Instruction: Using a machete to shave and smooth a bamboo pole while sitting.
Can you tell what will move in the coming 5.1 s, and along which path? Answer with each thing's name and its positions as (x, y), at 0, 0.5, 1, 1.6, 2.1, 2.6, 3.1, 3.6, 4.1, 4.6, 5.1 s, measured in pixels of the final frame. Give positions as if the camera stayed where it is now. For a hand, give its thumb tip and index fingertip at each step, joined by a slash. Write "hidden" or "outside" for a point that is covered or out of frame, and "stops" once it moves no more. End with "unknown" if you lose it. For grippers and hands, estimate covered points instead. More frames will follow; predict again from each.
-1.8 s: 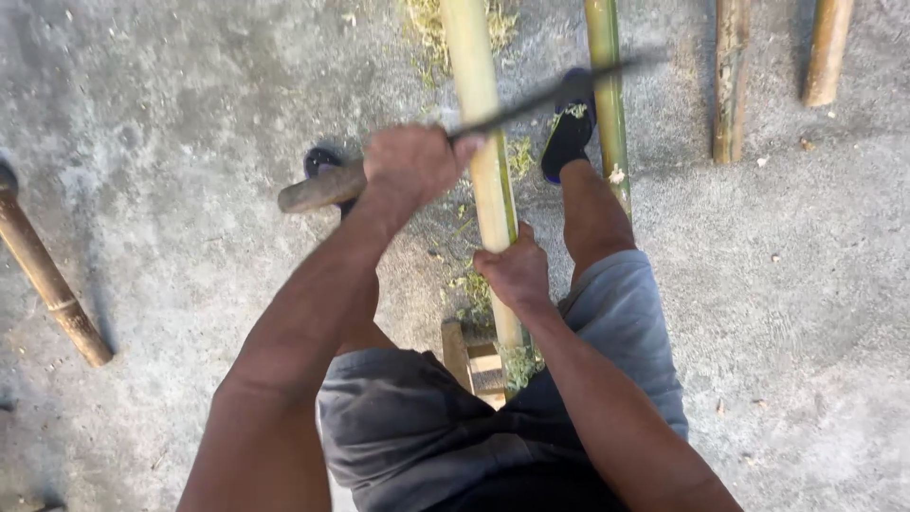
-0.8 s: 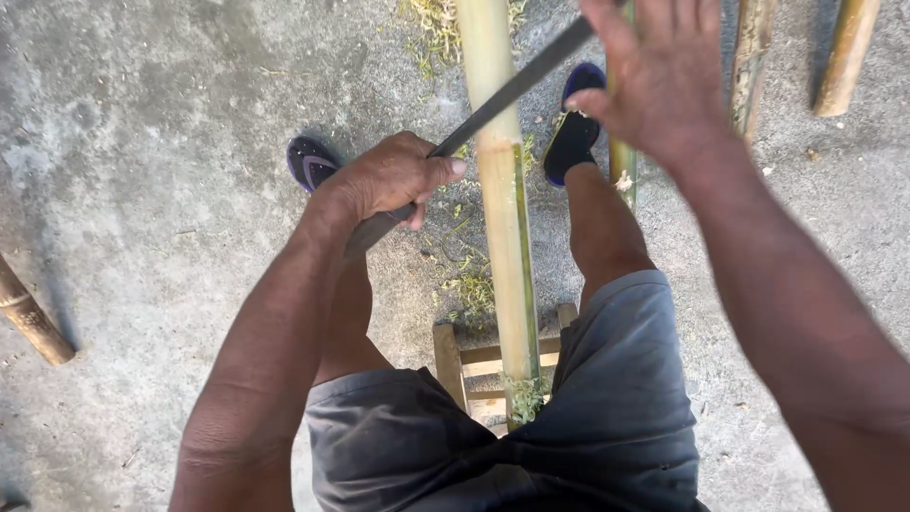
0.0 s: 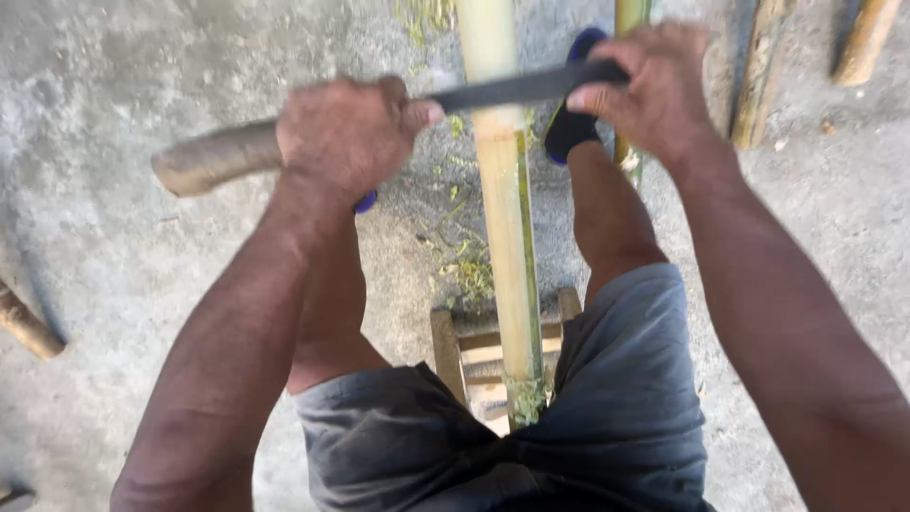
machete with wooden handle: (441, 102) (454, 101) (463, 110) (423, 219) (325, 370) (403, 329) (538, 156) (507, 187) (518, 138) (535, 139) (531, 171)
pale shaved bamboo pole: (499, 142) (499, 142) (499, 142) (499, 142) (506, 167) (525, 165) (501, 155) stops
left hand: (439, 118)/(392, 128) (436, 129)/(390, 139) (437, 135)/(400, 144) (399, 242)/(379, 269) (348, 397)/(356, 403) (411, 373)/(411, 372) (456, 192)/(456, 197) (499, 212)/(445, 212) (500, 173)/(444, 178) (498, 180)/(445, 182) (504, 176)/(453, 179)
right hand: (576, 115)/(590, 80) (586, 113)/(598, 79) (596, 107)/(614, 72) (588, 153)/(627, 78) (490, 241)/(531, 196) (502, 265)/(543, 230) (485, 273)/(512, 236) (491, 274)/(517, 234) stops

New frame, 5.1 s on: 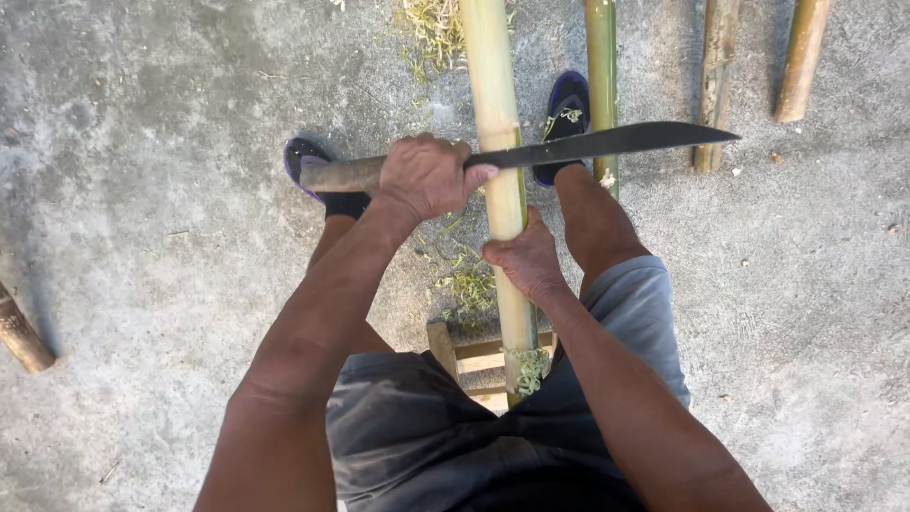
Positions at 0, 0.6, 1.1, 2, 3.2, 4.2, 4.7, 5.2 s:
machete with wooden handle: (519, 156) (356, 216) (349, 299) (308, 304) (415, 295) (502, 97) (491, 122) (500, 108)
pale shaved bamboo pole: (499, 142) (522, 130) (523, 143) (529, 196) (518, 141) (538, 89) (537, 145) (530, 81)
left hand: (497, 157)/(452, 169) (380, 260)/(424, 268) (397, 318)/(410, 314) (362, 316)/(376, 309) (459, 315)/(457, 305) (552, 211)/(529, 195) (549, 222)/(541, 196) (494, 145)/(494, 155)
right hand: (488, 248)/(507, 219) (491, 132)/(515, 112) (516, 317)/(522, 296) (536, 371)/(553, 322) (718, 434)/(722, 422) unknown

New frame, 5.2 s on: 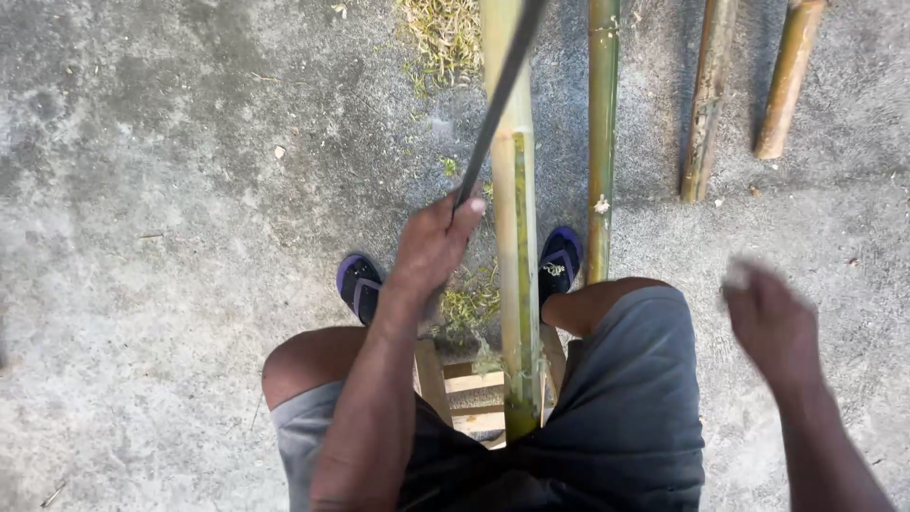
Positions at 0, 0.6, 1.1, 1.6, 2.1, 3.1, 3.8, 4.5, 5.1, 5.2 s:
machete with wooden handle: (479, 154) (481, 118) (482, 117) (480, 174) (481, 153) (484, 184) (486, 226) (481, 210) (483, 222) (485, 246)
left hand: (473, 191)/(472, 195) (466, 136)/(432, 159) (475, 129)/(438, 143) (477, 174)/(436, 186) (471, 165)/(438, 178) (471, 192)/(437, 199) (483, 251)/(449, 252) (479, 223)/(443, 223) (474, 235)/(439, 247) (475, 257)/(439, 267)
right hand: (719, 293)/(727, 288) (581, 101)/(590, 79) (579, 115)/(598, 97) (576, 161)/(597, 141) (569, 158)/(594, 130) (573, 187)/(595, 164) (566, 241)/(592, 219) (561, 217)/(586, 185) (559, 229)/(584, 204) (561, 251)/(587, 224)

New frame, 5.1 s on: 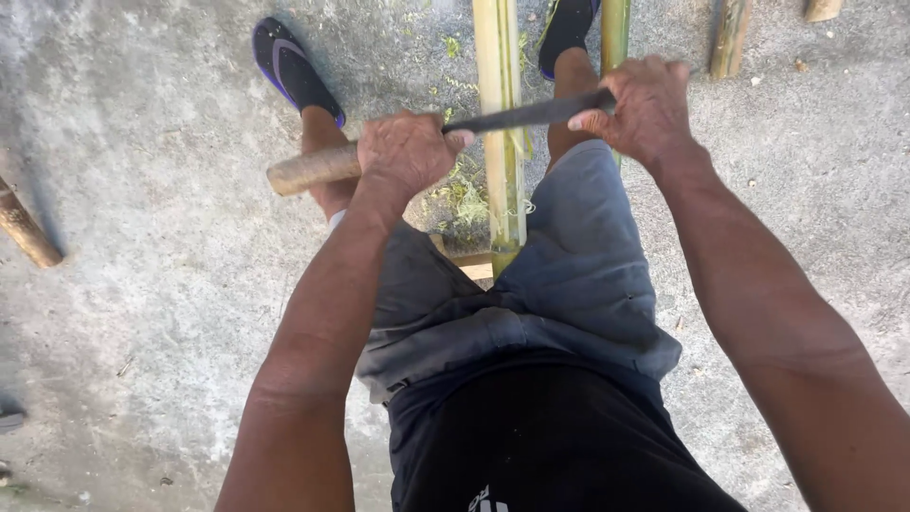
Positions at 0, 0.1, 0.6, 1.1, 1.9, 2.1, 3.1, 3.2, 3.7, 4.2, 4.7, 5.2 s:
machete with wooden handle: (483, 124) (486, 151) (491, 214) (497, 92) (483, 24) (479, 40) (484, 239) (483, 257) (481, 66) (482, 23) (482, 116) (478, 170)
left hand: (469, 135)/(435, 151) (470, 160)/(436, 173) (478, 225)/(444, 231) (478, 102)/(435, 124) (466, 35)/(426, 54) (469, 57)/(430, 76) (470, 256)/(437, 259) (469, 264)/(436, 264) (459, 83)/(411, 110) (453, 50)/(411, 65) (458, 137)/(415, 148) (457, 187)/(413, 198)
right hand: (570, 133)/(602, 104) (571, 158)/(604, 128) (574, 215)/(604, 187) (586, 101)/(618, 76) (574, 31)/outside (578, 51)/(613, 13) (562, 237)/(589, 212) (563, 252)/(589, 226) (572, 71)/(609, 35) (562, 23)/outside (560, 119)/(602, 77) (549, 175)/(595, 148)

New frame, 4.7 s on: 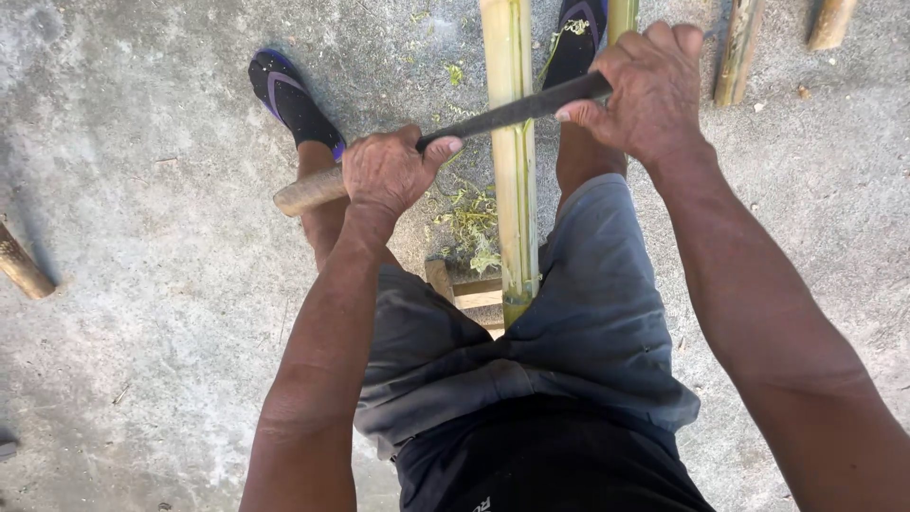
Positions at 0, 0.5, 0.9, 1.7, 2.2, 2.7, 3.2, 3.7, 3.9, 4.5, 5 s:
machete with wooden handle: (483, 122) (480, 177) (480, 252) (463, 47) (481, 195) (478, 38) (487, 161) (471, 8) (482, 108) (489, 127) (488, 128)
left hand: (460, 143)/(415, 155) (459, 195)/(413, 206) (462, 261)/(423, 266) (450, 64)/(398, 83) (460, 206)/(415, 216) (449, 68)/(398, 84) (465, 179)/(419, 191) (456, 45)/(409, 72) (458, 135)/(417, 156) (461, 146)/(418, 170) (464, 163)/(420, 178)
right hand: (563, 125)/(606, 82) (552, 182)/(598, 154) (552, 251)/(587, 221) (567, 50)/(604, 18) (560, 189)/(603, 164) (573, 41)/outside (557, 161)/(614, 126) (570, 4)/outside (568, 111)/(619, 85) (571, 127)/(621, 100) (576, 144)/(632, 119)

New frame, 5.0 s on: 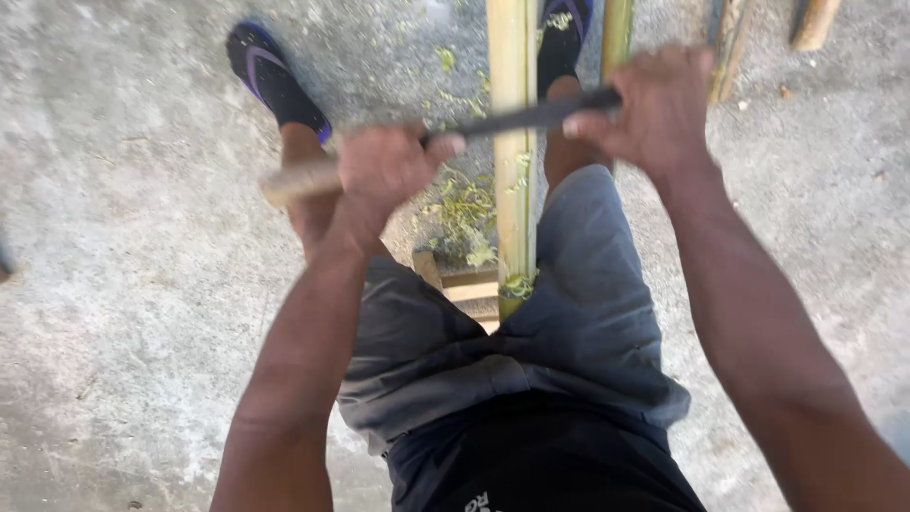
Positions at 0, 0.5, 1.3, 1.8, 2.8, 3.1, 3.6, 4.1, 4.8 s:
machete with wooden handle: (488, 125) (495, 187) (500, 86) (494, 141) (470, 108) (475, 172) (467, 294) (468, 222) (498, 56)
left hand: (464, 159)/(418, 173) (466, 201)/(424, 206) (463, 112)/(420, 133) (462, 151)/(421, 170) (431, 139)/(388, 146) (433, 196)/(392, 207) (443, 302)/(404, 298) (441, 241)/(397, 256) (461, 95)/(416, 101)
right hand: (573, 144)/(627, 121) (567, 192)/(614, 167) (577, 88)/(633, 63) (572, 142)/(627, 123) (559, 118)/(602, 75) (545, 177)/(594, 141) (550, 301)/(586, 275) (555, 222)/(590, 189) unknown

